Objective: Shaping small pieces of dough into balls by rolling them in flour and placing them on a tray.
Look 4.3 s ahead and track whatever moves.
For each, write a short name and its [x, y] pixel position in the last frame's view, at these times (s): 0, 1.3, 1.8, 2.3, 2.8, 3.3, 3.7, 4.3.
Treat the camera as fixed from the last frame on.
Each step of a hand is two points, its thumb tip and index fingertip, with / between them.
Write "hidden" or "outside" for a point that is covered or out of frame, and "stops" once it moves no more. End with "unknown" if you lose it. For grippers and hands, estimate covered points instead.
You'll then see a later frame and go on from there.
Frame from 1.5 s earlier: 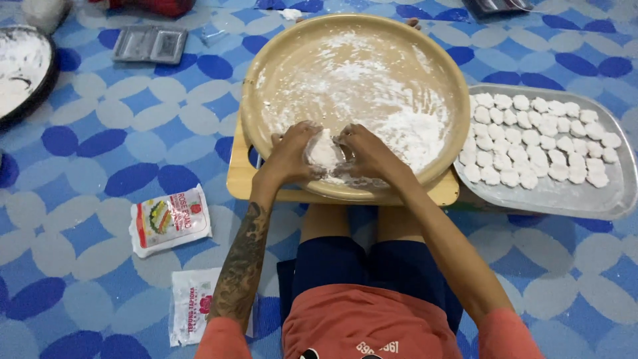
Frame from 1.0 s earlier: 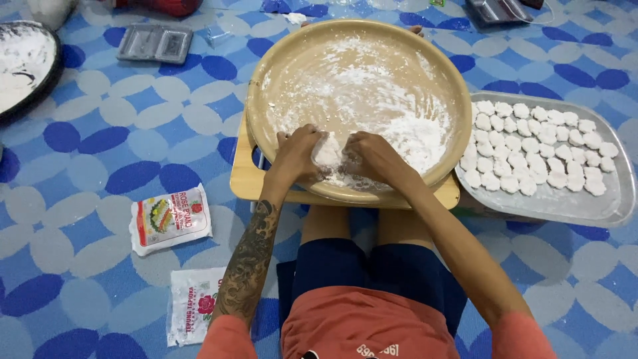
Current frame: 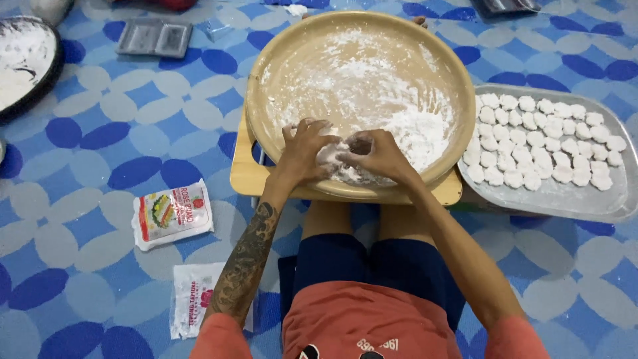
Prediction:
large white dough lump: [327, 153] [323, 147] [325, 147] [324, 145] [323, 146] [322, 141] [322, 147] [320, 141]
small white dough piece: hidden hidden [363, 162] [372, 152] [368, 152] [367, 160] [365, 166] [374, 163]
left hand: [327, 171]/[336, 143] [328, 168]/[333, 151] [328, 168]/[332, 151] [328, 170]/[333, 153] [328, 170]/[332, 152] [324, 164]/[332, 142] [334, 161]/[343, 126] [356, 167]/[360, 160]
right hand: [342, 159]/[345, 146] [351, 164]/[347, 153] [366, 169]/[362, 164] [370, 160]/[368, 148] [367, 161]/[365, 149] [372, 164]/[364, 149] [369, 163]/[370, 165] [376, 160]/[377, 159]

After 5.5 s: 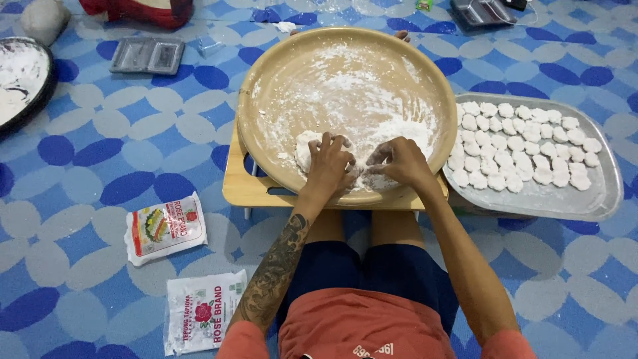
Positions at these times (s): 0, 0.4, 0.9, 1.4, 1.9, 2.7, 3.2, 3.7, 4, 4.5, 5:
small white dough piece: [378, 167] [363, 166] [351, 174] [344, 175] [341, 177] [347, 179] [346, 175] [339, 174] [345, 172] [349, 164] [345, 153]
left hand: [349, 179]/[349, 165] [343, 174]/[347, 160] [328, 169]/[333, 155] [315, 149]/[318, 139] [313, 152]/[316, 139] [313, 153]/[315, 140] [311, 154]/[314, 140] [312, 155]/[314, 140] [312, 155]/[313, 141] [318, 153]/[320, 140] [342, 156]/[343, 150]
right hand: [372, 172]/[376, 165] [365, 172]/[364, 162] [352, 177]/[347, 174] [345, 177]/[340, 173] [345, 179]/[344, 172] [351, 187]/[345, 180] [351, 175]/[347, 172] [342, 178]/[338, 174] [349, 178]/[349, 169] [350, 169]/[353, 160] [354, 158]/[356, 150]

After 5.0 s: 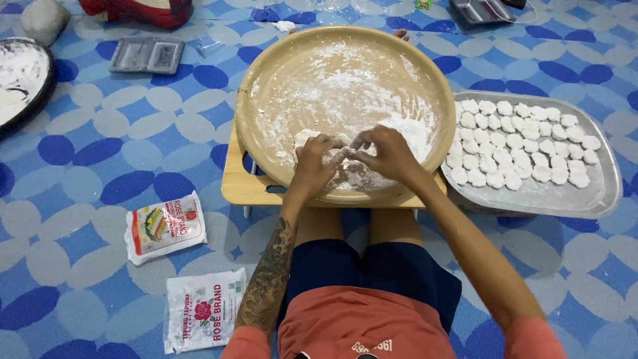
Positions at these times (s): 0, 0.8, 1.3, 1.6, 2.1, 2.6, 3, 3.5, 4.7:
small white dough piece: [346, 152] [340, 157] [342, 158] [342, 158] [340, 172] [355, 153] [354, 164] [353, 176] [354, 176]
left hand: [343, 155]/[344, 148] [341, 160]/[344, 148] [345, 164]/[348, 153] [345, 164]/[347, 153] [338, 184]/[339, 170] [360, 160]/[358, 142] [350, 150]/[351, 133] [344, 146]/[344, 133] [344, 148]/[344, 138]
right hand: [356, 156]/[357, 148] [546, 240]/[513, 237] outside [604, 278]/[584, 276] outside [395, 154]/[392, 147] [367, 165]/[368, 158] [358, 170]/[357, 173] [360, 167]/[357, 169]

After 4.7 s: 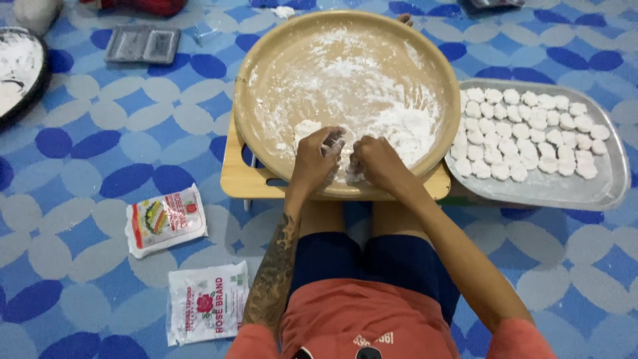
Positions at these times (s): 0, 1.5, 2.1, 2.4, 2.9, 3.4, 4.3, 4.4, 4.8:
small white dough piece: [354, 170] [347, 169] [355, 168] [354, 172] [348, 168] [349, 171] [378, 168] stops
right hand: [360, 161]/[356, 163] [364, 168]/[363, 163] [360, 167]/[357, 161] [361, 171]/[357, 170] [350, 171]/[347, 168] [350, 171]/[349, 166] [379, 174]/[375, 165] [381, 171]/[378, 163] [391, 161]/[381, 167]

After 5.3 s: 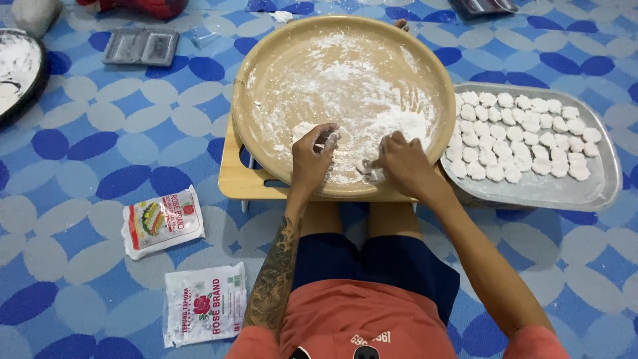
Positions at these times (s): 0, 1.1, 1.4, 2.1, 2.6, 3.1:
small white dough piece: [375, 171] [368, 170] [365, 136] stops
left hand: [335, 138]/[336, 128] [345, 147]/[347, 137] [360, 144]/[359, 138] stops
right hand: [390, 164]/[378, 167] [368, 168]/[367, 160] [363, 143]/[372, 129] [366, 143]/[372, 137] [365, 142]/[370, 137] [367, 145]/[373, 141]

